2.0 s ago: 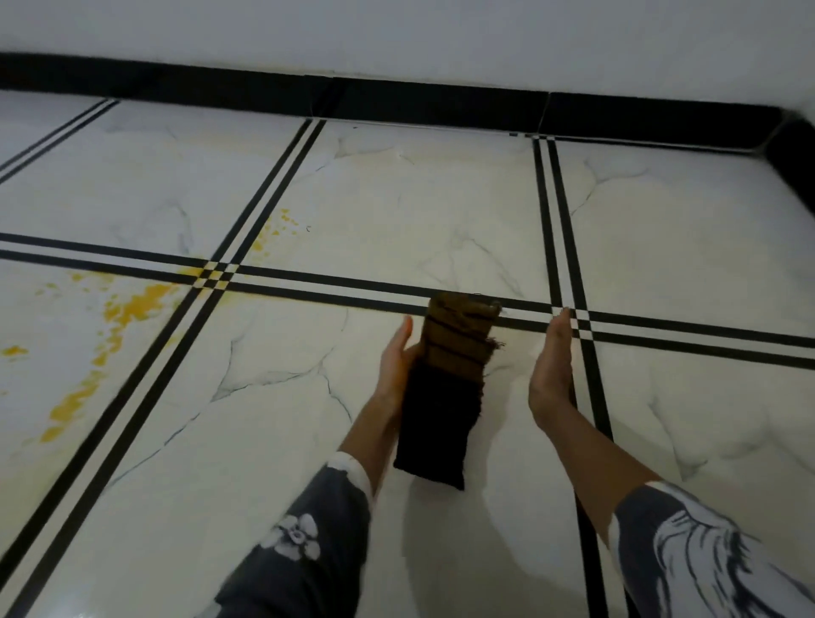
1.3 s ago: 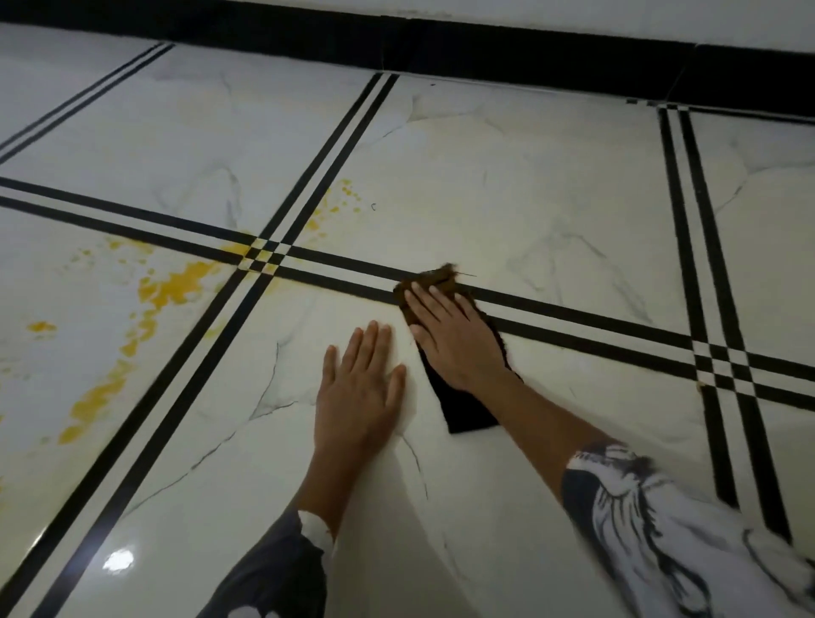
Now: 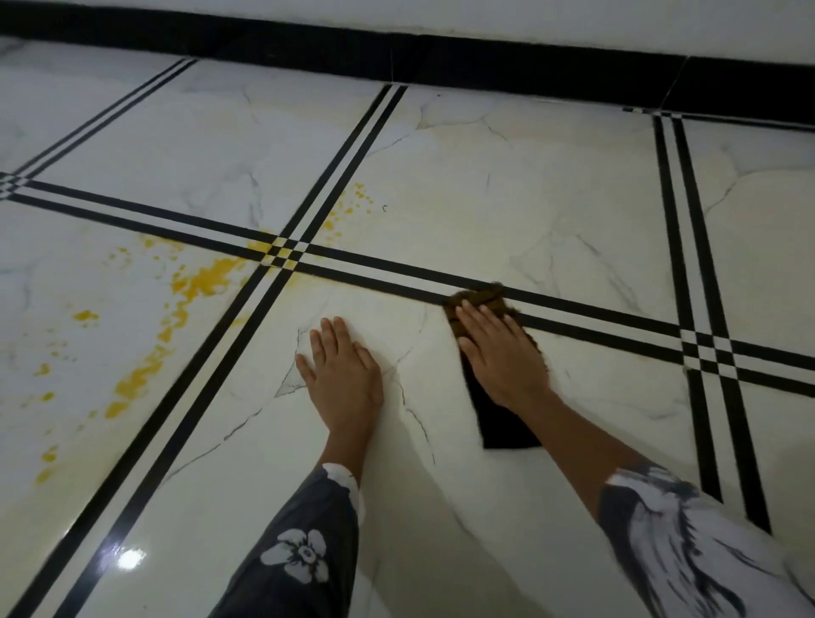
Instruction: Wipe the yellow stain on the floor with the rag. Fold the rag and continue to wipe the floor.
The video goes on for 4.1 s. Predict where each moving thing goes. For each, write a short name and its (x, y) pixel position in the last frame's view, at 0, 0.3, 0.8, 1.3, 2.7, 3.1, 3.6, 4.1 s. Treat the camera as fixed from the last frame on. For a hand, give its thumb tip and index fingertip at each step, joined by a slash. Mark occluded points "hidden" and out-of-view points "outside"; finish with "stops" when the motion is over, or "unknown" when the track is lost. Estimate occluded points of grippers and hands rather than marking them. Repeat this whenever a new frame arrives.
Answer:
brown and black plaid rag: (497, 367) (660, 451) (718, 477) (592, 438) (348, 419) (350, 415) (242, 281) hidden
left hand: (358, 346)/(333, 318) (412, 361)/(384, 326) (443, 379)/(416, 339) (445, 377)/(418, 338) (251, 483)/(240, 430) (257, 476)/(245, 429) (191, 365)/(268, 402) unknown
right hand: (461, 337)/(462, 307) (634, 397)/(648, 367) (704, 418)/(746, 401) (559, 391)/(580, 359) (284, 414)/(303, 352) (310, 372)/(309, 352) (265, 216)/(243, 239) unknown

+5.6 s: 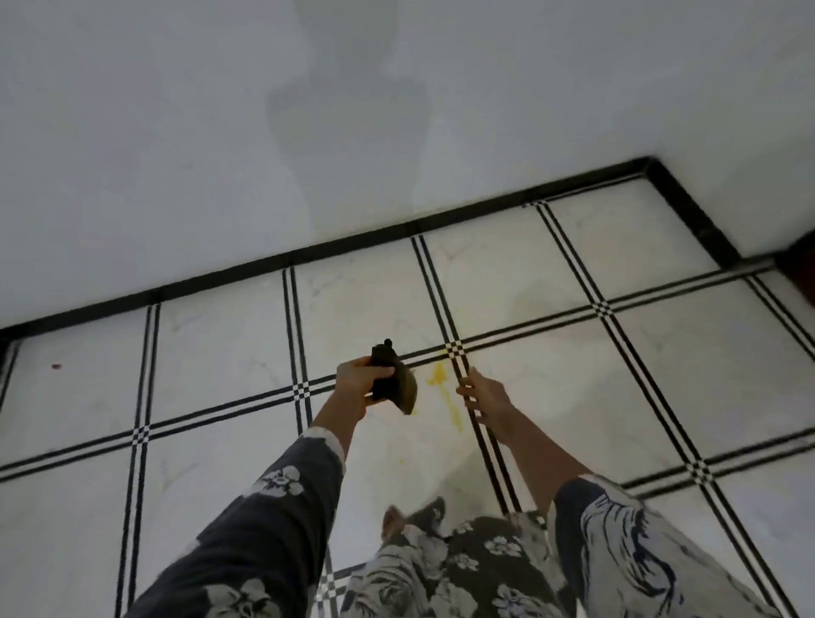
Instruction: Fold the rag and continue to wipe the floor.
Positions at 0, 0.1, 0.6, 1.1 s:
brown and black plaid rag: (395, 378) (406, 394) (421, 487) (432, 455)
left hand: (396, 375)/(392, 364) (404, 391)/(399, 378) (426, 484)/(425, 470) (440, 452)/(438, 456)
right hand: (469, 371)/(457, 386) (474, 398)/(459, 410) (488, 535)/(467, 540) (453, 492)/(441, 489)

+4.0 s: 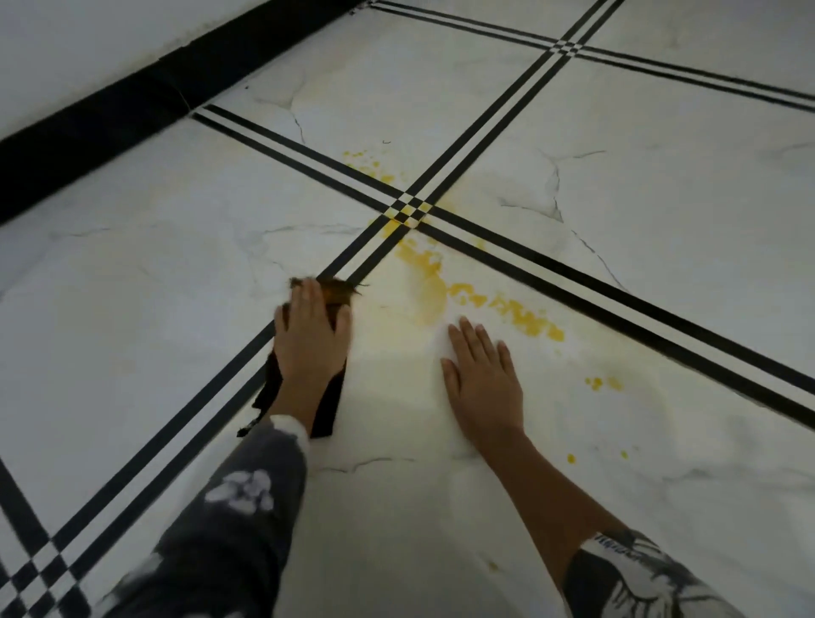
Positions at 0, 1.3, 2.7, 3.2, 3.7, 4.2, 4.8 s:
brown and black plaid rag: (308, 359) (516, 358) (381, 348) (355, 405) (528, 426) (560, 503) (341, 352)
left hand: (341, 308)/(310, 280) (572, 321)/(547, 280) (413, 298)/(382, 270) (387, 350)/(352, 323) (577, 379)/(536, 334) (668, 519)/(659, 447) (364, 298)/(326, 274)
right hand: (449, 360)/(453, 320) (700, 423)/(718, 390) (587, 357)/(604, 323) (545, 372)/(568, 336) (717, 465)/(740, 428) (715, 480)/(746, 448) (470, 331)/(478, 304)

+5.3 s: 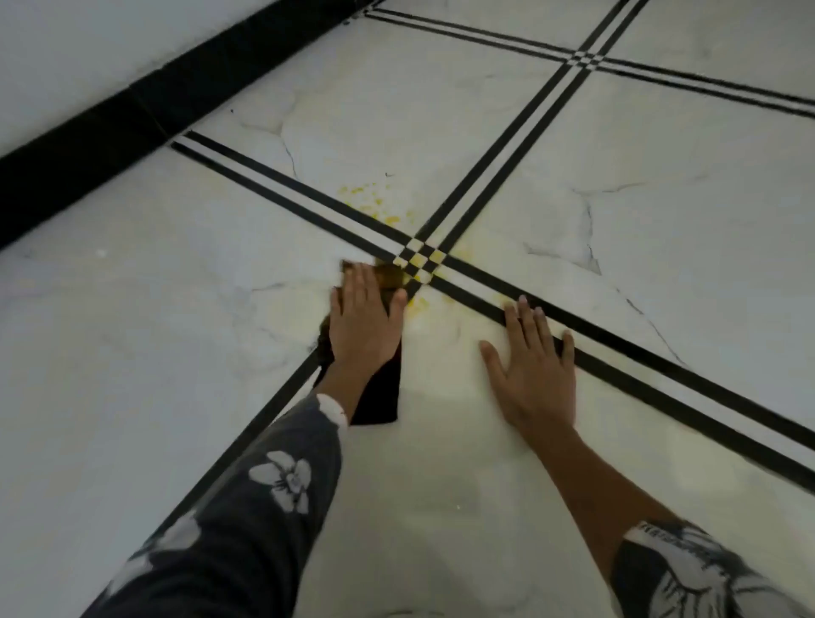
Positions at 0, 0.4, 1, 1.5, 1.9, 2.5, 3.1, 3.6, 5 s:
brown and black plaid rag: (365, 344) (357, 337) (370, 277) (343, 259) (359, 259) (350, 218) (348, 222) (454, 242) (475, 300)
left hand: (394, 284)/(362, 257) (268, 277)/(236, 259) (269, 278)/(236, 260) (268, 276)/(239, 262) (269, 278)/(237, 261) (269, 276)/(237, 263) (270, 274)/(240, 262) (331, 268)/(309, 249) (332, 269)/(308, 243)
right hand: (489, 342)/(513, 298) (327, 319)/(349, 280) (335, 266)/(345, 240) (311, 248)/(322, 229) (333, 244)/(347, 217) (327, 205)/(333, 188) (320, 215)/(326, 197) (434, 229)/(456, 208) (446, 280)/(458, 245)

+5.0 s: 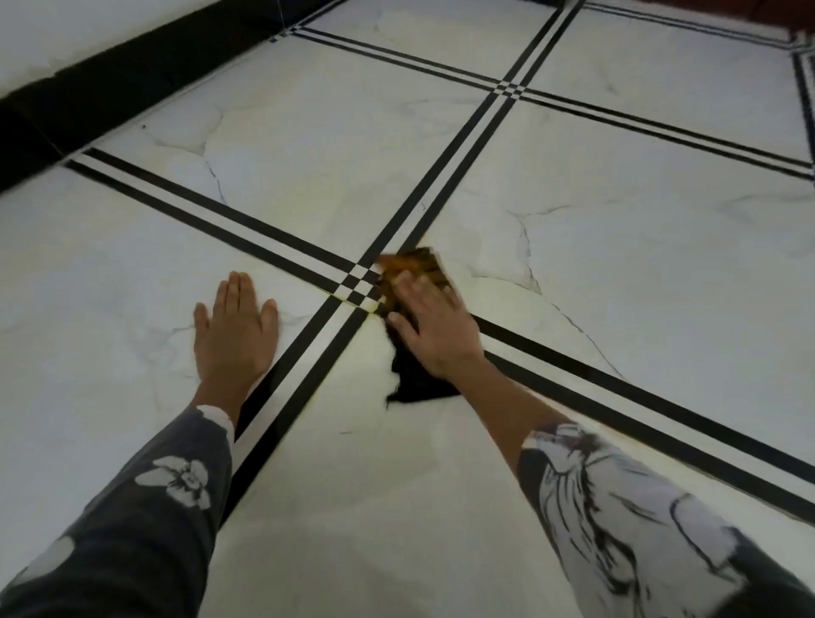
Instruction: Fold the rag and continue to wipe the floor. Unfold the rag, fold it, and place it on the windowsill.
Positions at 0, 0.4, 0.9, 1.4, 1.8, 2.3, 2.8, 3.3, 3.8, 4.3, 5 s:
brown and black plaid rag: (424, 326) (447, 278) (372, 353) (577, 400) (562, 437) (566, 436) hidden hidden hidden hidden hidden
left hand: (268, 301)/(240, 272) (268, 301)/(239, 271) (268, 299)/(240, 270) (353, 336)/(320, 303) (445, 372)/(407, 338) (442, 371)/(406, 333) unknown
right hand: (393, 307)/(403, 270) (419, 251)/(438, 222) (331, 351)/(346, 299) (541, 379)/(583, 345) (519, 415)/(563, 380) (541, 414)/(551, 384) unknown

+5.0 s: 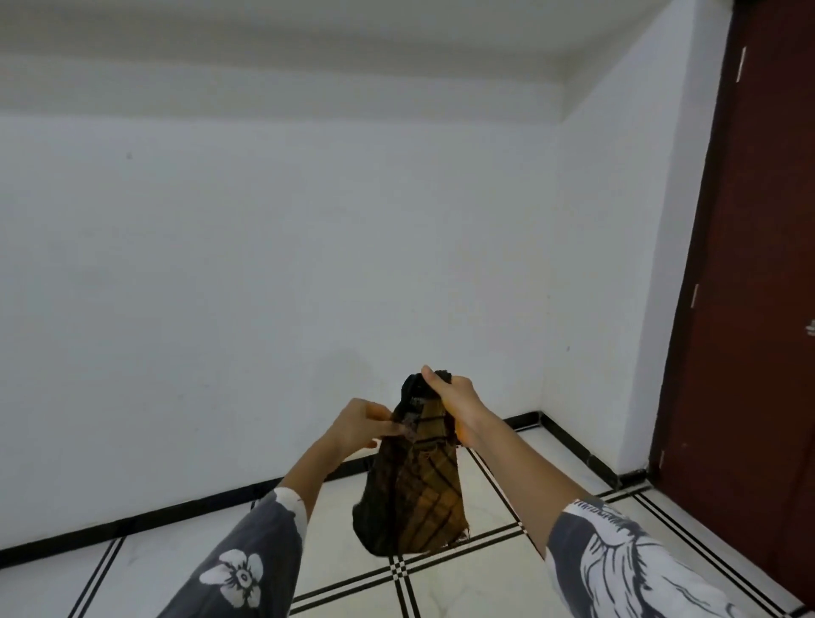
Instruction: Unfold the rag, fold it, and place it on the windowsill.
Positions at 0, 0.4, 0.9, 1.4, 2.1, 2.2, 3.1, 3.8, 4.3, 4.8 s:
brown and black plaid rag: (414, 471) (375, 441) (408, 514) (401, 476) (401, 470) (387, 482) (384, 472) (382, 465) (397, 472) (389, 472)
left hand: (408, 425)/(402, 431) (357, 388)/(360, 400) (386, 445)/(397, 441) (395, 430)/(404, 430) (354, 418)/(349, 419) (358, 416)/(352, 414) (325, 444)/(329, 426) (338, 409)/(327, 408) (373, 401)/(379, 396) (390, 455)/(397, 452)
right hand: (420, 366)/(417, 384) (415, 390)/(416, 399) (415, 391)/(418, 432) (429, 433)/(395, 472) (431, 420)/(424, 418) (424, 422)/(416, 425) (425, 442)/(432, 426) (423, 415)/(428, 421) (398, 411)/(396, 416) (411, 403)/(403, 412)

